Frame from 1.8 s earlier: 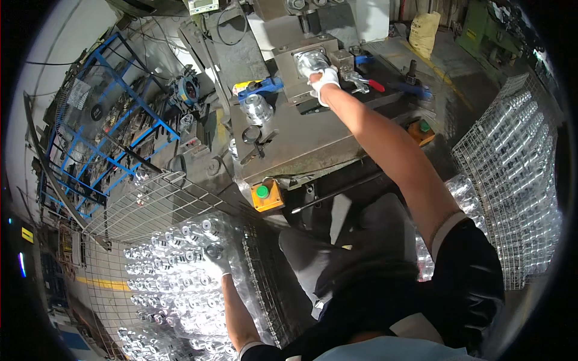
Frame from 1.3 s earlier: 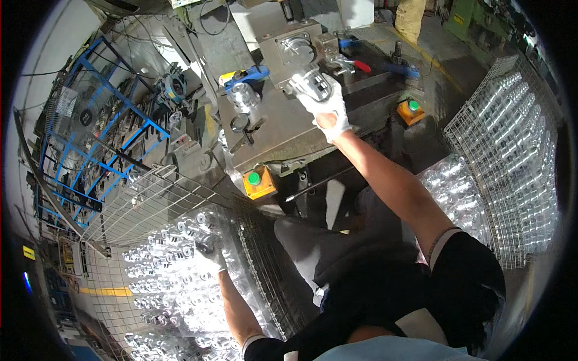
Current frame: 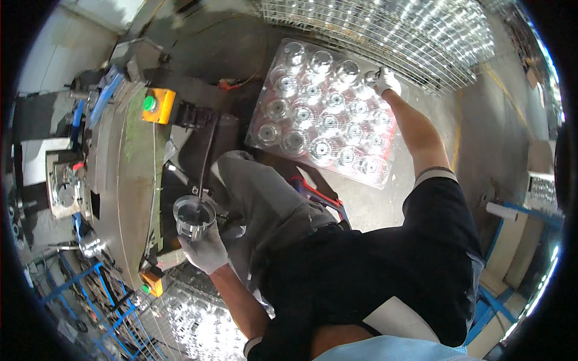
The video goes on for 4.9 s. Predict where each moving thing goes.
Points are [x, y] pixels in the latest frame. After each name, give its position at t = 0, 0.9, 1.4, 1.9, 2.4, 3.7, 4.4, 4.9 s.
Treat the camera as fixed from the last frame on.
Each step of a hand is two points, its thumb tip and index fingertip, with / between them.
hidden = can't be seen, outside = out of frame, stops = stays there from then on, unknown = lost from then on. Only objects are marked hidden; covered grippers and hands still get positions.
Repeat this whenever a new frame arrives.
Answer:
shiny aluminium housing: [194, 217] [80, 216] [64, 193] [66, 188] stops
red-handled toggle clamp: [78, 173] [78, 173] [78, 173] [78, 173] [91, 142] [84, 123] [91, 109] [79, 171]
left hand: [179, 238]/[183, 216] [83, 224]/[81, 211] [65, 193]/[74, 182] [64, 189]/[73, 175] [66, 190]/[77, 175] [188, 297]/[179, 305] [183, 319]/[178, 324] [180, 297]/[169, 301]
right hand: [371, 85]/[380, 70] [313, 93]/[313, 74] [250, 137]/[245, 118] [105, 164]/[93, 152] [69, 119]/[84, 117] [180, 104]/[163, 79] [96, 114]/[84, 108] [85, 190]/[77, 163]

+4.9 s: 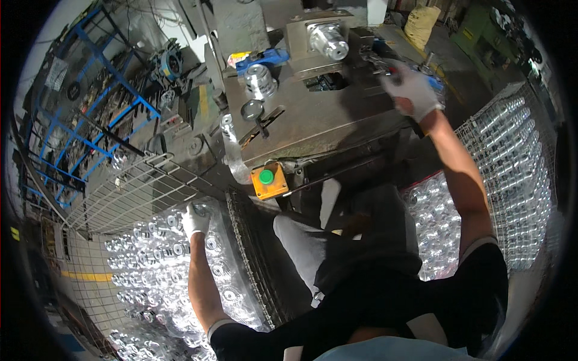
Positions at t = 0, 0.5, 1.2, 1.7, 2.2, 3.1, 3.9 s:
shiny aluminium housing: [328, 41] [326, 41] [411, 142] [474, 246] hidden hidden hidden
shiny aluminium housing: [199, 212] [207, 248] [321, 211] [379, 201] [376, 194] [332, 60] [326, 40]
left hand: [207, 215]/[190, 203] [212, 250]/[187, 248] [293, 226]/[294, 201] [371, 212]/[351, 195] [356, 201]/[355, 189] [312, 60]/[326, 60] [316, 41]/[322, 43]
right hand: [383, 81]/[388, 65] [318, 46]/[330, 49] [399, 157]/[413, 133] [469, 247]/[477, 250] [464, 249]/[472, 244] [409, 193]/[414, 176] [402, 117]/[406, 99]

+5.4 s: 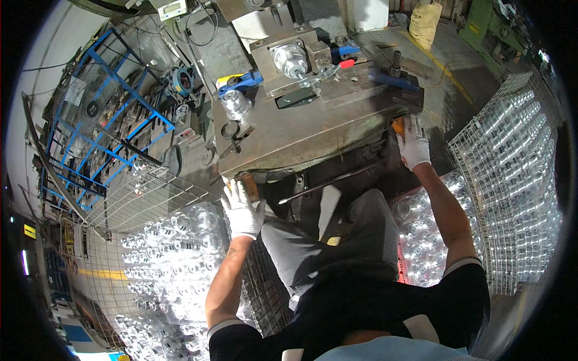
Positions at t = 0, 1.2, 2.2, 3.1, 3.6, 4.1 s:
shiny aluminium housing: [291, 60] [291, 60] [294, 98] [461, 253] hidden hidden
shiny aluminium housing: hidden [181, 242] [189, 249] [317, 210] [322, 199] [298, 191]
red-handled toggle clamp: [333, 70] [339, 74] [343, 76] stops
left hand: [261, 202]/[238, 182] [186, 241]/[170, 239] [192, 254]/[178, 250] [305, 214]/[300, 200] [297, 205]/[304, 190] [280, 199]/[289, 185]
right hand: [400, 134]/[408, 119] [359, 79]/[355, 68] [281, 110]/[305, 90] [450, 253]/[462, 253] [455, 266]/[464, 259] [421, 219]/[427, 209]

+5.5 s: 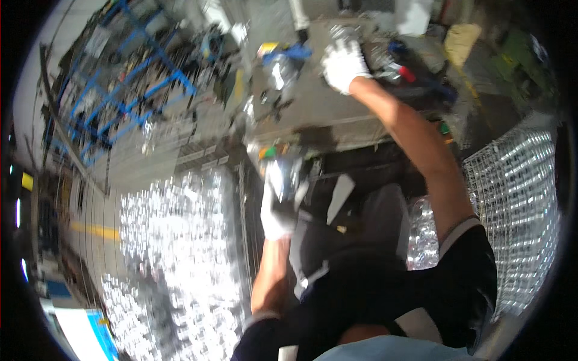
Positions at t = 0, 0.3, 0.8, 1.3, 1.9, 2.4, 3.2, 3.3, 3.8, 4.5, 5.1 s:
shiny aluminium housing: [284, 173] [306, 112] [350, 46] [346, 40] [344, 40] [344, 42] [344, 42] [344, 42] [344, 42] [348, 39] [343, 88]
shiny aluminium housing: hidden hidden hidden hidden hidden hidden hidden hidden hidden [189, 184] [178, 196]
red-handled toggle clamp: [397, 69] [397, 69] [397, 69] [397, 69] [381, 64] [387, 61] [387, 61] [387, 61] [383, 62] [398, 70] [398, 70]
left hand: [265, 184]/[272, 164] [289, 120]/[305, 108] [338, 47]/[348, 52] [335, 36]/[344, 47] [332, 39]/[345, 46] [292, 165]/[271, 142] [295, 172]/[273, 151] [285, 185]/[261, 169] [211, 224]/[198, 221] [199, 182]/[179, 179] [179, 195]/[162, 196]
right hand: [330, 69]/[327, 57] [372, 117]/[366, 114] [407, 166]/[400, 161] [402, 146]/[402, 136] [394, 42]/[391, 56] [431, 126]/[437, 114] [428, 135]/[438, 120] [425, 138]/[435, 122] [393, 60]/[396, 55] [336, 49]/[358, 41] [332, 100]/[352, 79]

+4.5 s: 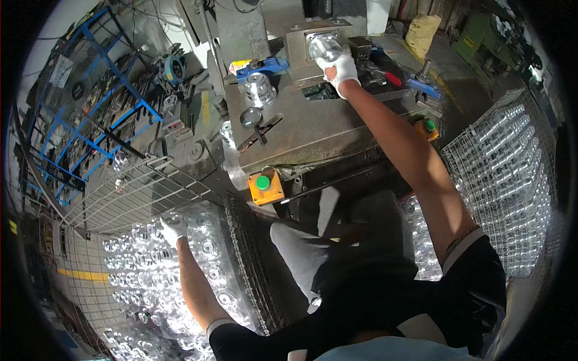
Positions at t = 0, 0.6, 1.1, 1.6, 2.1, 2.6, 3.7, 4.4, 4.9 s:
shiny aluminium housing: [325, 48] [332, 101] [413, 200] [446, 274] hidden hidden hidden hidden hidden
shiny aluminium housing: [172, 222] [165, 239] [301, 236] [378, 214] [371, 189] [330, 100] [322, 51] stops
red-handled toggle clamp: [384, 76] [384, 76] [384, 76] [384, 76] [384, 76] [384, 76] [384, 76] [363, 70] [375, 70]
left hand: [182, 219]/[161, 217] [165, 238]/[147, 241] [299, 244]/[283, 227] [380, 228]/[365, 205] [354, 192]/[362, 181] [307, 100]/[321, 92] [313, 51]/[322, 55] [314, 50]/[328, 56] [274, 167]/[252, 150]
right hand: [315, 59]/[335, 49] [322, 115]/[340, 90] [404, 215]/[423, 197] [440, 281]/[449, 279] [446, 268]/[456, 260] [413, 215]/[417, 204] [396, 194]/[395, 182] [370, 51]/[368, 44] [414, 123]/[417, 110]

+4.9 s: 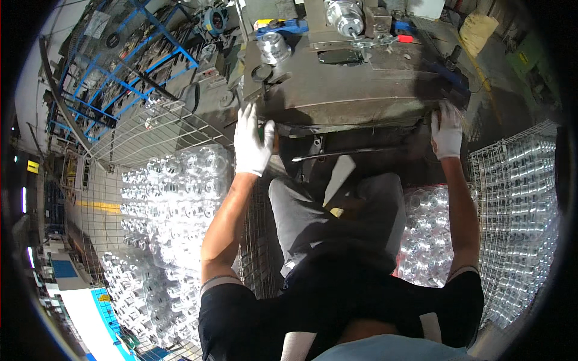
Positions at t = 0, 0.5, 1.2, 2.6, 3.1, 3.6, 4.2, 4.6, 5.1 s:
shiny aluminium housing: [345, 16] [345, 16] [345, 16] [347, 23] [423, 188] [415, 294] [409, 291] hidden hidden
shiny aluminium housing: hidden hidden hidden [204, 207] [295, 193] [350, 186] [346, 158] [340, 52] [346, 20]
left hand: [273, 122]/[255, 103] [281, 152]/[260, 124] [183, 191]/[174, 194] [200, 214]/[198, 205] [270, 191]/[288, 183] [341, 188]/[348, 178] [338, 164]/[343, 150] [331, 49]/[344, 56] [342, 17]/[346, 27]
right hand: [434, 112]/[441, 100] [432, 129]/[446, 115] [421, 115]/[436, 96] [334, 29]/[353, 23] [411, 197]/[435, 186] [409, 296]/[421, 296] [417, 286]/[412, 286] [427, 264]/[425, 261] [406, 232]/[412, 225]

